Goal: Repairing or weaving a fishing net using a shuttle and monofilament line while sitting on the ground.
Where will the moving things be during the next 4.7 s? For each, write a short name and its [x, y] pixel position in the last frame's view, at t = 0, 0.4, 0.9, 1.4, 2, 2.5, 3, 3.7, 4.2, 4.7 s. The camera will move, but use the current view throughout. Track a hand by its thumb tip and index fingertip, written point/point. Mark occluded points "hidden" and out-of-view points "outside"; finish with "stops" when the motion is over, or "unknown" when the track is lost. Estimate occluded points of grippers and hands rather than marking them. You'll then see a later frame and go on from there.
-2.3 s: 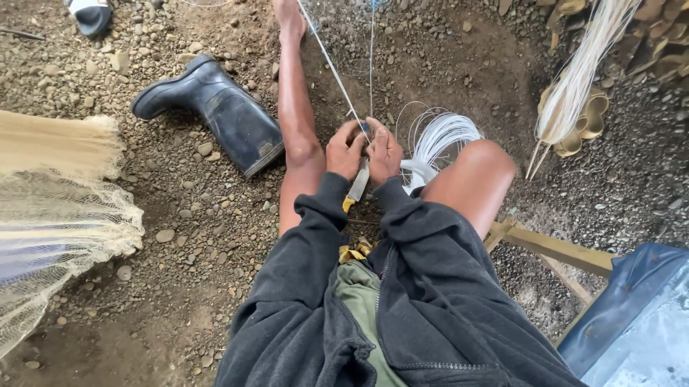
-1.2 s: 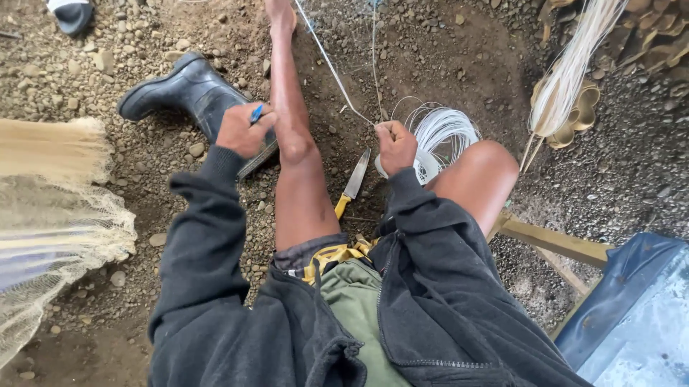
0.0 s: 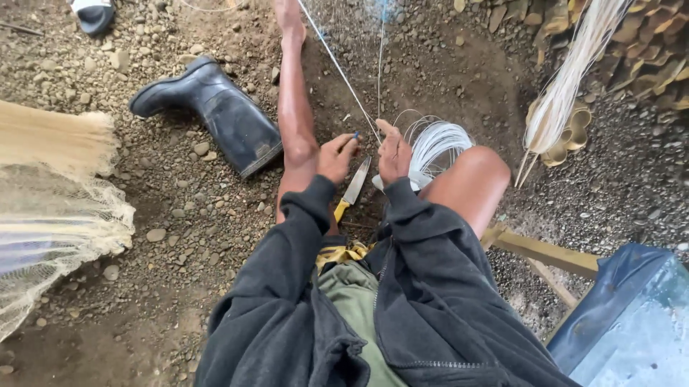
blue netting shuttle: [354, 137] [357, 119] [370, 137] [307, 125] [290, 100] [281, 103] [247, 149] [266, 119] stops
yellow-handled knife: [352, 190] [352, 190] [352, 190] [352, 190] [352, 190] [352, 190] [352, 190] [372, 157] [361, 164] [337, 145]
left hand: [355, 140]/[361, 136] [361, 125]/[356, 115] [368, 142]/[368, 133] [293, 117]/[293, 113] [312, 109]/[310, 109] [309, 139]/[304, 117] [242, 125]/[245, 128] [379, 160]/[372, 167] [380, 169]/[370, 159] [351, 139]/[347, 132]
right hand: [396, 130]/[379, 119] [385, 132]/[371, 124] [386, 135]/[371, 123] [372, 139]/[373, 123] [388, 136]/[383, 138] [389, 136]/[389, 140] [366, 132]/[359, 129] [377, 123]/[368, 109] [356, 111]/[348, 96] [360, 115]/[346, 101]

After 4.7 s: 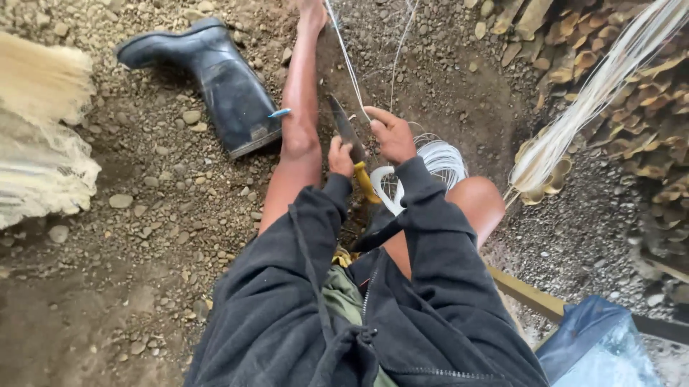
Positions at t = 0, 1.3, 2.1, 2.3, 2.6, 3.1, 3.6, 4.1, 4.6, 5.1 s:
blue netting shuttle: [280, 113] [280, 113] [280, 113] [280, 113] [280, 113] [280, 113] [280, 113] [280, 113] [286, 53] [271, 60]
yellow-handled knife: [353, 148] [353, 134] [346, 133] [348, 130] [351, 123] [355, 118] [251, 174] [237, 167] [224, 161] [224, 161]
left hand: [353, 144]/[350, 135] [354, 119]/[359, 130] [366, 127]/[352, 130] [372, 124]/[355, 124] [369, 115]/[359, 120] [357, 114]/[362, 127] [210, 131]/[229, 147] [223, 149]/[215, 158] [284, 88]/[280, 83] [267, 86]/[261, 89]
right hand: [374, 124]/[364, 106] [372, 134]/[359, 115] [376, 129]/[366, 110] [375, 132]/[366, 113] [376, 132]/[369, 111] [375, 132]/[367, 114] [403, 135]/[394, 134] [433, 137]/[424, 137] [430, 141]/[419, 141] [417, 146]/[407, 144]

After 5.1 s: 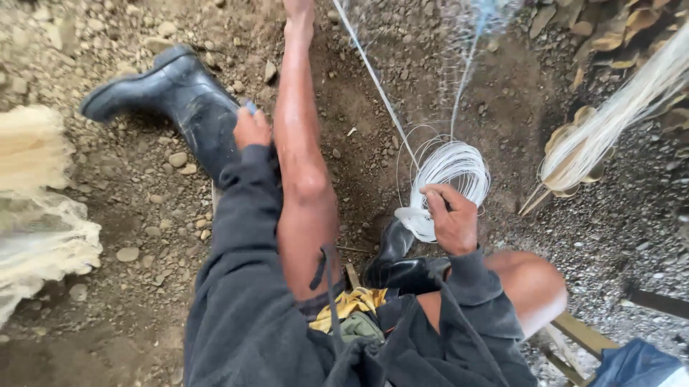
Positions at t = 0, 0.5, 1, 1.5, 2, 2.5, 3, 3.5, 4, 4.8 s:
blue netting shuttle: [251, 109] [253, 196] [253, 171] stops
clear mesh fishing net with blue edging: [479, 24] [479, 24] [479, 24] [365, 43] [359, 18] [510, 74] [589, 147] [673, 207] [568, 163] [495, 166]
left hand: [258, 110]/[252, 114] [251, 157]/[237, 153] [355, 134]/[364, 129] [300, 141]/[308, 132] [279, 136]/[283, 129] [294, 115]/[297, 108] [370, 144]/[367, 122] [436, 180]/[444, 175] [440, 177]/[451, 172] [446, 202]/[458, 177]
right hand: [434, 189]/[421, 187] [417, 198]/[408, 194] [383, 209]/[379, 199] [412, 74]/[405, 61] outside [535, 106]/[532, 97] [602, 205]/[600, 195] [633, 258]/[629, 251] [524, 197]/[522, 196] [463, 173]/[462, 172]

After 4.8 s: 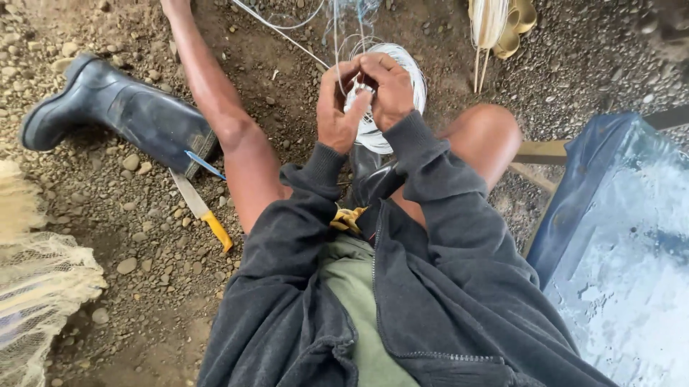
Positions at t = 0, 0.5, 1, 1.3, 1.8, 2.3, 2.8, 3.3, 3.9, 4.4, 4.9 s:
coil of white monofilament line: [382, 99] [397, 88] [451, 18] [418, 27] [494, 81] [486, 55] [479, 51] [449, 26] [464, 29] [426, 45] [463, 33]
clear mesh fishing net with blue edging: [351, 19] outside stops
left hand: [358, 95]/[354, 64] [314, 76]/[328, 75] [264, 26]/[271, 17] [290, 2]/outside [357, 75]/[359, 61] [405, 81]/[408, 68] [404, 75]/[403, 60] [400, 78]/[402, 66] [408, 64]/[416, 47] [418, 65]/[414, 50] [390, 51]/[390, 41]
right hand: [368, 62]/[364, 60] [365, 94]/[363, 107] [467, 6]/[451, 9] [445, 48]/[444, 20] [441, 49]/[435, 30] [435, 53]/[425, 44] [433, 54]/[420, 38] [430, 67]/[418, 38] [426, 75]/[423, 47] [436, 77]/[429, 45] [412, 64]/[404, 32]

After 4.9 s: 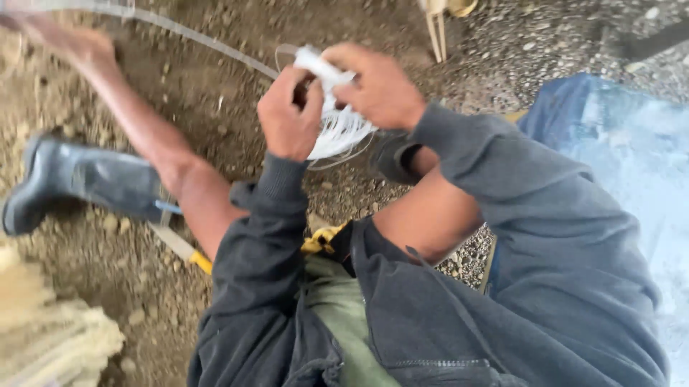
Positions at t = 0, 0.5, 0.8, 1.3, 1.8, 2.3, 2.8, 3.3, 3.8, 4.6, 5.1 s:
coil of white monofilament line: [336, 105] [333, 131] [335, 137] [336, 139] [337, 124] [314, 110] [299, 128] [299, 126] [325, 133] [323, 130] [330, 99]
left hand: [316, 86]/[313, 77] [320, 104]/[316, 102] [321, 104]/[318, 105] [313, 102]/[311, 104] [302, 99]/[305, 93] [313, 93]/[310, 90] [322, 101]/[307, 70] [326, 106]/[314, 70] [307, 106]/[299, 81] [288, 118]/[290, 102] [311, 134]/[313, 124]
right hand: [343, 92]/[325, 63] [334, 112]/[329, 101] [338, 111]/[331, 105] [339, 119]/[319, 101] [318, 101]/[312, 91] [328, 102]/[315, 80] [338, 109]/[328, 90] [336, 113]/[323, 95] [330, 106]/[323, 106] [327, 104]/[331, 104] [362, 65]/[349, 61]

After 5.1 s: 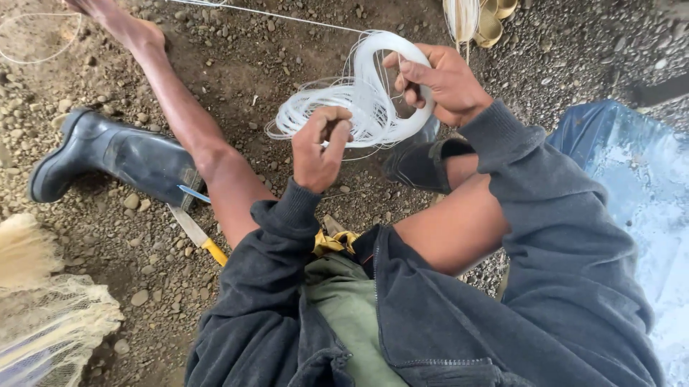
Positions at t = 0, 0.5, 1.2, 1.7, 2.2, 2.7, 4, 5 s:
yellow-handled knife: [200, 238] [200, 238] [200, 238] [200, 238] [200, 238] [200, 238] [187, 225] [383, 169]
coil of white monofilament line: [366, 97] [361, 103] [364, 104] [362, 105] [353, 116] [373, 115] [407, 95] [367, 94]
left hand: [345, 127]/[348, 118] [395, 133]/[391, 109] [332, 120]/[337, 111] [376, 130]/[391, 104] [372, 118]/[378, 105] [341, 142]/[345, 129] [192, 231]/[196, 218] [381, 173]/[400, 175]
right hand: [402, 68]/[389, 64] [392, 82]/[376, 71] [409, 66]/[398, 68] [399, 73]/[389, 74] [388, 89]/[378, 90] [411, 87]/[405, 82] [391, 104]/[386, 91] [421, 103]/[397, 88]

